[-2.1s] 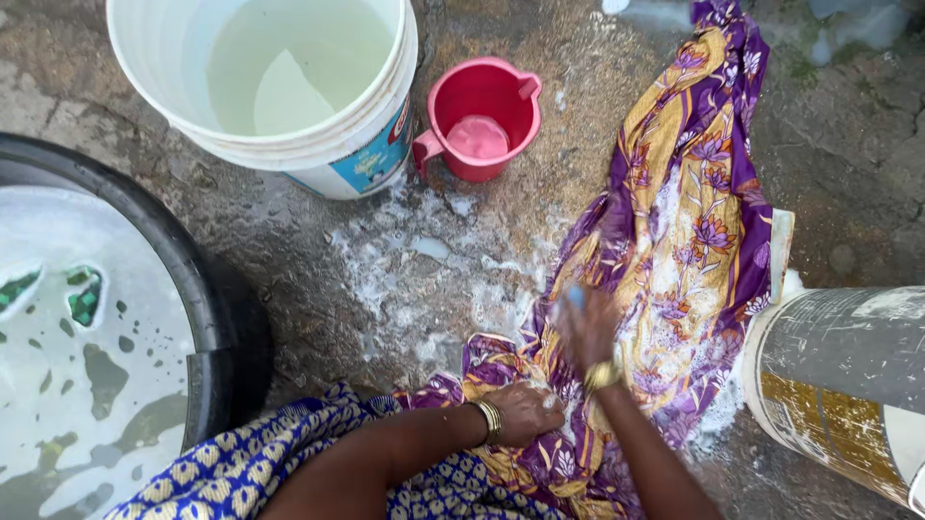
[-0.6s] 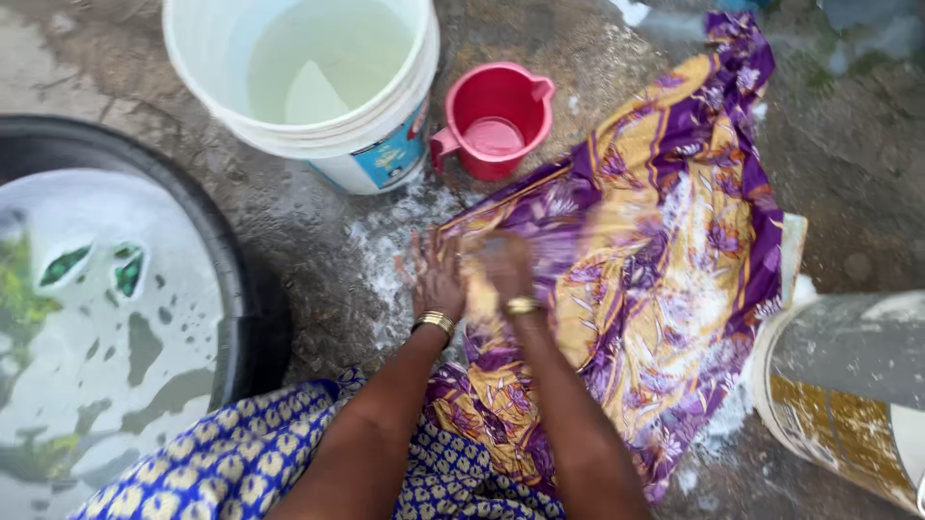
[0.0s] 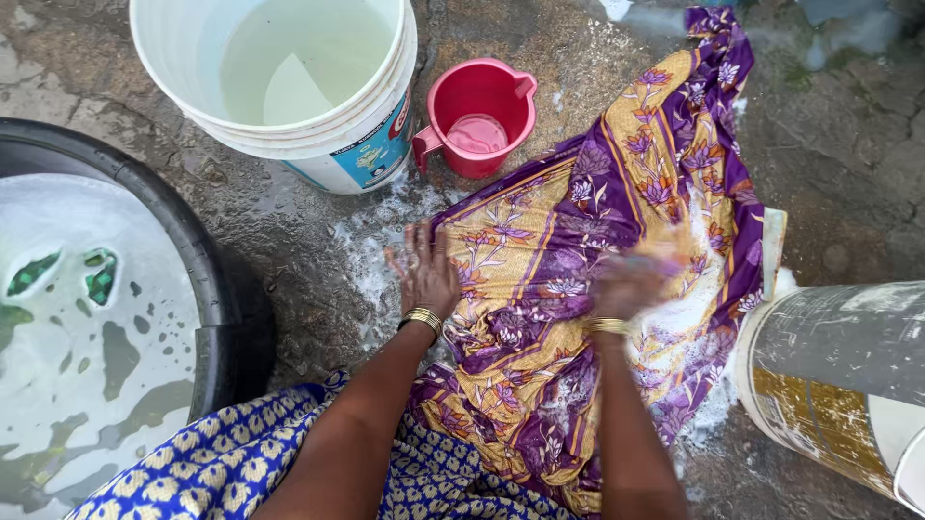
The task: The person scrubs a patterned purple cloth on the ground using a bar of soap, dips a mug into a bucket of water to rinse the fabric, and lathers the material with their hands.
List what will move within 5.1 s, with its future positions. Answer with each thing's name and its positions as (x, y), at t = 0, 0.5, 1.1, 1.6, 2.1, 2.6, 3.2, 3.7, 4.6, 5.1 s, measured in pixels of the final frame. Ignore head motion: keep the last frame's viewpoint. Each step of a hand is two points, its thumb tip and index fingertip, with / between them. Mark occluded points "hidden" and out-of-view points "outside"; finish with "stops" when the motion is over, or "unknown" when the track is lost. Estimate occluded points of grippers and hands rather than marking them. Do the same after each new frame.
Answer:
purple and yellow floral cloth: (600, 282) (593, 284) (627, 259) (620, 261) (628, 294) (615, 288) (606, 289) (604, 283) (560, 258) (555, 251)
blue soap bar: (569, 252) (668, 267) hidden hidden (669, 274) (652, 308) (647, 300) (582, 276) (474, 238) hidden
left hand: (454, 260)/(440, 226) (497, 281)/(484, 244) (541, 433)/(560, 433) (559, 440)/(589, 431) (553, 342)/(574, 315) (563, 233)/(577, 198) (607, 274)/(604, 236) (601, 216)/(578, 174) (455, 253)/(430, 228) (646, 392)/(672, 356)
right hand: (588, 263)/(604, 252) (666, 265)/(670, 261) (547, 339)/(536, 331) (519, 214)/(516, 211) (660, 277)/(671, 268) (632, 319)/(637, 304) (622, 313)/(628, 298) (659, 277)/(658, 266) (471, 250)/(467, 234) (659, 312)/(670, 289)

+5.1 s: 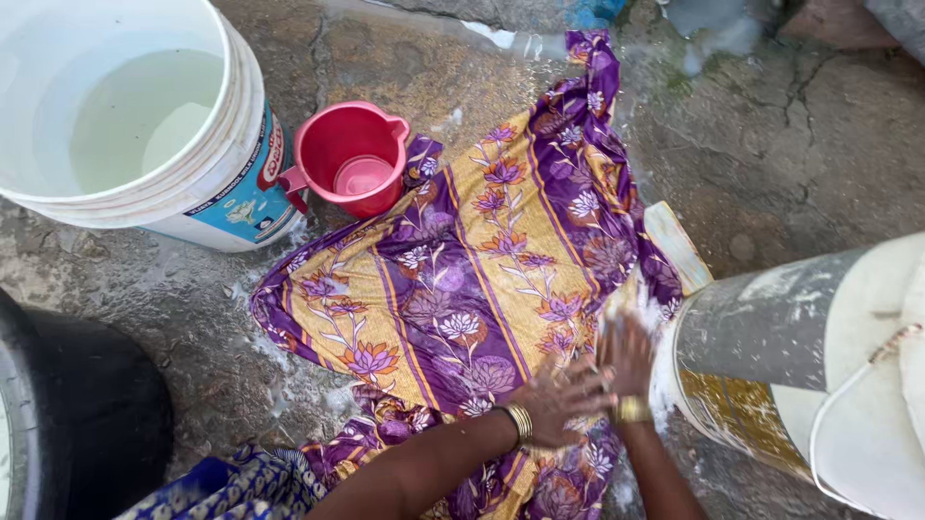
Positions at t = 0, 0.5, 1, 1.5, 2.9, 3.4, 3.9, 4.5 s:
purple and yellow floral cloth: (484, 289) (483, 301) (478, 310) (472, 304) (441, 315) (463, 336) (466, 326) (477, 322)
left hand: (591, 427)/(612, 382) (504, 366)/(512, 343) (425, 360)/(422, 338) (448, 339)/(445, 329) (500, 416)/(514, 372) (520, 293)/(513, 256) (476, 300)/(471, 265) (488, 315)/(479, 273)
right hand: (604, 331)/(610, 306) (531, 299)/(530, 283) (571, 234)/(580, 213) (548, 257)/(538, 248) (494, 282)/(501, 250) (522, 410)/(533, 374) (491, 434)/(492, 397) (511, 438)/(516, 394)

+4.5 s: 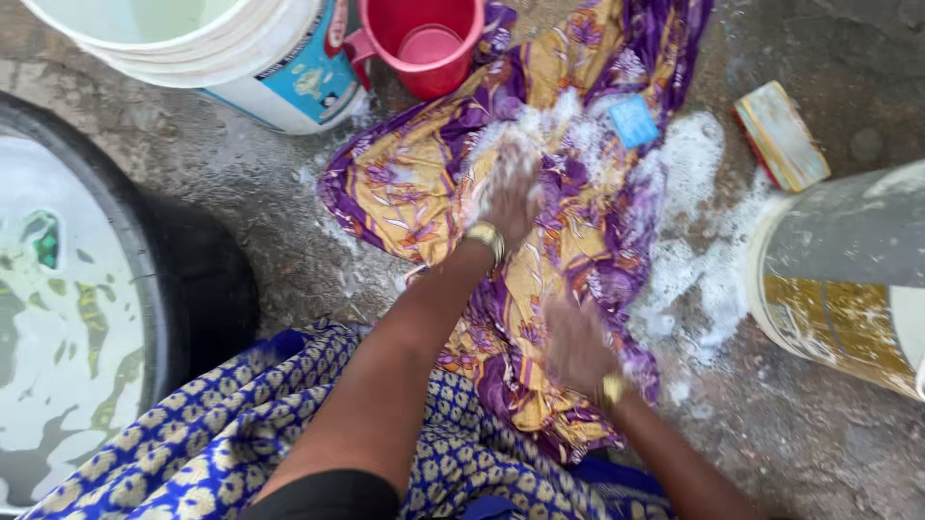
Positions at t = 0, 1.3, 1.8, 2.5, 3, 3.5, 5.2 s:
purple and yellow floral cloth: (528, 209) (530, 215) (521, 218) (533, 212) (537, 225) (561, 239) (523, 238)
left hand: (540, 203)/(534, 157) (519, 280)/(521, 232) (509, 282)/(519, 235) (521, 280)/(525, 236) (561, 262)/(569, 216) (532, 294)/(532, 284) (516, 333)/(525, 306)
right hand: (554, 324)/(562, 283) (618, 255)/(645, 229) (608, 269)/(620, 244) (647, 246)/(677, 229) (661, 246)/(712, 239) (765, 258)/(766, 266) (661, 224)/(682, 205)

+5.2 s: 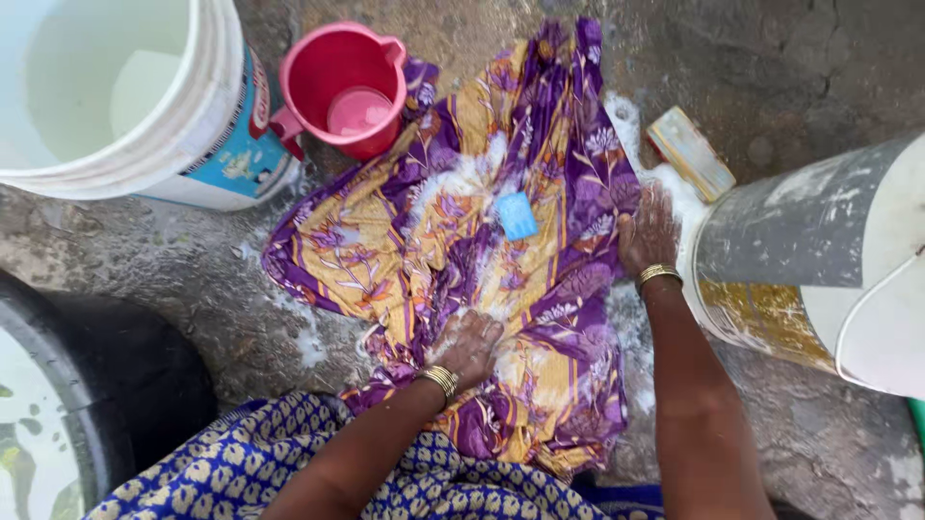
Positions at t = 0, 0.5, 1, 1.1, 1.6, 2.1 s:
purple and yellow floral cloth: (484, 260) (481, 249) (478, 251) (476, 249) (475, 249) (465, 245)
right hand: (612, 226)/(627, 205) (604, 196)/(623, 170) (597, 209)/(602, 187) (604, 188)/(626, 157) (606, 169)/(628, 134) (588, 160)/(605, 131)

